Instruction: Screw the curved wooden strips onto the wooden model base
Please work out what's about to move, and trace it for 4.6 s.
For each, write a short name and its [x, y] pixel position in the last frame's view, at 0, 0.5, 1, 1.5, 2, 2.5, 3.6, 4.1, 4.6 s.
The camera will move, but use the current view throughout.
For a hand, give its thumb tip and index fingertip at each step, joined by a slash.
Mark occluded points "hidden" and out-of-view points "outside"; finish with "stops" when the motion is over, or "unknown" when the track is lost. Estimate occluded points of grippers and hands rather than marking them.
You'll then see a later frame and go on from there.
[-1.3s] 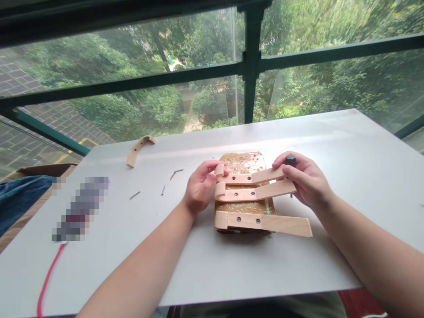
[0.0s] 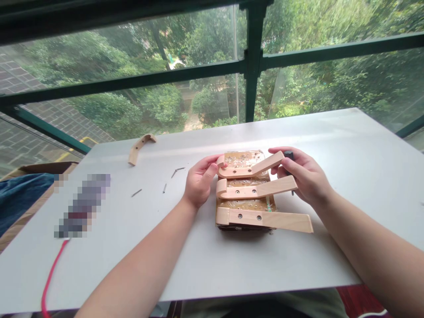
small black-handled screwdriver: [289, 160] [292, 162] [290, 163] [291, 163] [292, 163] [291, 165] [293, 169] stops
metal screw: [180, 169] [180, 169] [180, 169] [180, 169] [180, 169] [180, 169] hidden hidden [190, 155]
left hand: [216, 164]/[222, 157] [219, 170]/[224, 161] [218, 169]/[224, 161] [217, 168]/[225, 162] [217, 169]/[224, 161] [216, 170]/[224, 160] [182, 166]/[182, 167] [181, 169]/[183, 169] [191, 156]/[193, 153]
right hand: [282, 159]/[271, 152] [280, 163]/[274, 159] [280, 163]/[272, 160] [280, 161]/[272, 160] [281, 162]/[271, 157] [287, 157]/[274, 155] [291, 152]/[278, 154] [290, 153]/[278, 154] [287, 153]/[277, 155]

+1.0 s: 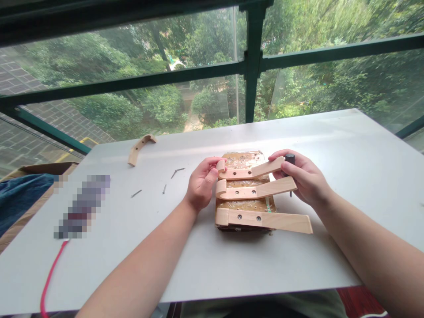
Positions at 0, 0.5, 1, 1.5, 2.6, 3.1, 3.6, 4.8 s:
small black-handled screwdriver: [290, 163] [290, 164] [291, 164] [291, 166] [293, 170] [292, 170] [292, 171] [295, 174]
metal screw: [180, 170] [180, 170] [180, 170] [180, 170] hidden hidden [190, 156] [242, 169]
left hand: [218, 169]/[224, 162] [217, 169]/[225, 163] [216, 170]/[223, 161] [216, 171]/[223, 161] [182, 167]/[182, 168] [181, 169]/[183, 170] [191, 156]/[193, 154] [237, 168]/[238, 167]
right hand: [280, 163]/[272, 161] [280, 162]/[271, 160] [281, 163]/[271, 158] [287, 158]/[274, 155] [291, 153]/[278, 154] [290, 153]/[277, 154] [287, 154]/[277, 156] [290, 152]/[281, 156]

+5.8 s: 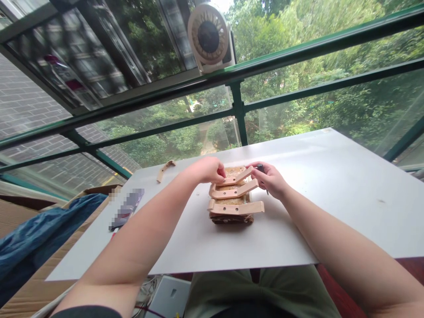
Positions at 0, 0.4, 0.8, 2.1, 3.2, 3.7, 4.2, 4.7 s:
small black-handled screwdriver: [262, 170] [262, 169] [262, 170] [260, 170] [259, 169] [266, 150] [218, 153] [219, 155]
right hand: [251, 170]/[248, 169] [252, 168]/[248, 168] [251, 168]/[248, 169] [250, 170]/[247, 170] [252, 170]/[249, 169] [265, 157]/[260, 152] [218, 160]/[211, 157] [219, 161]/[214, 154]

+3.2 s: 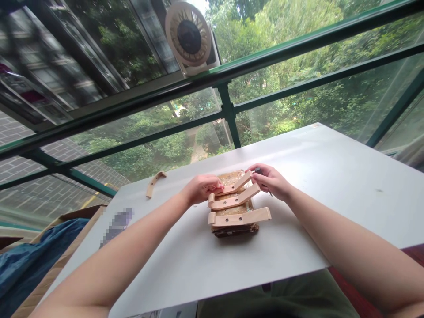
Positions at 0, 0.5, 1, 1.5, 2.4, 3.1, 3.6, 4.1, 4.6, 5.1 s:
small black-handled screwdriver: [259, 172] [266, 153] [214, 161] [215, 163] [213, 168] [219, 170] [217, 168] stops
left hand: [223, 190]/[216, 194] [224, 190]/[221, 186] [224, 191]/[222, 188] stops
right hand: [252, 174]/[247, 173] [266, 160]/[260, 155] [216, 169]/[207, 166] [215, 169]/[210, 162] [211, 176]/[209, 169] [210, 175]/[218, 175] [208, 177]/[209, 165] [215, 174]/[211, 174] [210, 172]/[215, 171] [209, 172]/[215, 170]

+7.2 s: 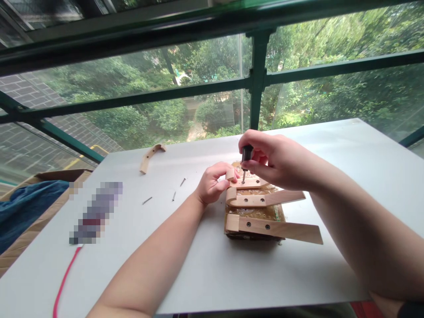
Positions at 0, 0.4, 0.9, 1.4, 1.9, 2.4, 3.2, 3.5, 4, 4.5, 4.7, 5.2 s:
small black-handled screwdriver: [246, 158] [251, 158] [252, 154] [248, 157] [256, 155] [252, 155] [254, 151] [252, 155] stops
left hand: [232, 182]/[235, 184] [233, 180]/[234, 182] [241, 186]/[234, 181] [242, 186]/[237, 182] stops
right hand: [249, 165]/[245, 159] [244, 165]/[250, 164] [244, 163]/[235, 147] [255, 164]/[239, 156] [248, 158]/[254, 155] [244, 158]/[246, 156] [247, 156]/[248, 151] [254, 161]/[246, 155] [246, 159]/[244, 155] [251, 162]/[238, 154] [255, 158]/[240, 149] [242, 162]/[252, 157]

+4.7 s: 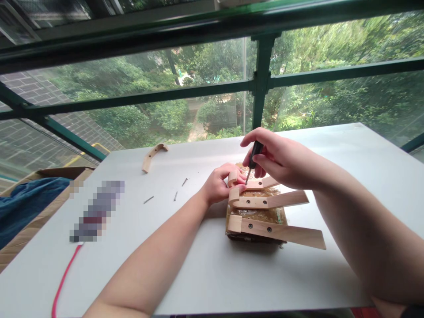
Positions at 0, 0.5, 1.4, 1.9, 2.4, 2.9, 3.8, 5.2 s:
left hand: [246, 190]/[241, 186] [247, 190]/[240, 186] [247, 190]/[239, 185] [246, 190]/[238, 185] [245, 191]/[240, 183] [230, 182]/[237, 177] [231, 183]/[237, 179] [231, 185]/[232, 175]
right hand: [259, 160]/[245, 151] [247, 164]/[257, 159] [255, 166]/[244, 155] [250, 167]/[253, 158] [246, 165]/[257, 157] [247, 167]/[255, 162] [259, 162]/[243, 156] [258, 162]/[248, 161]

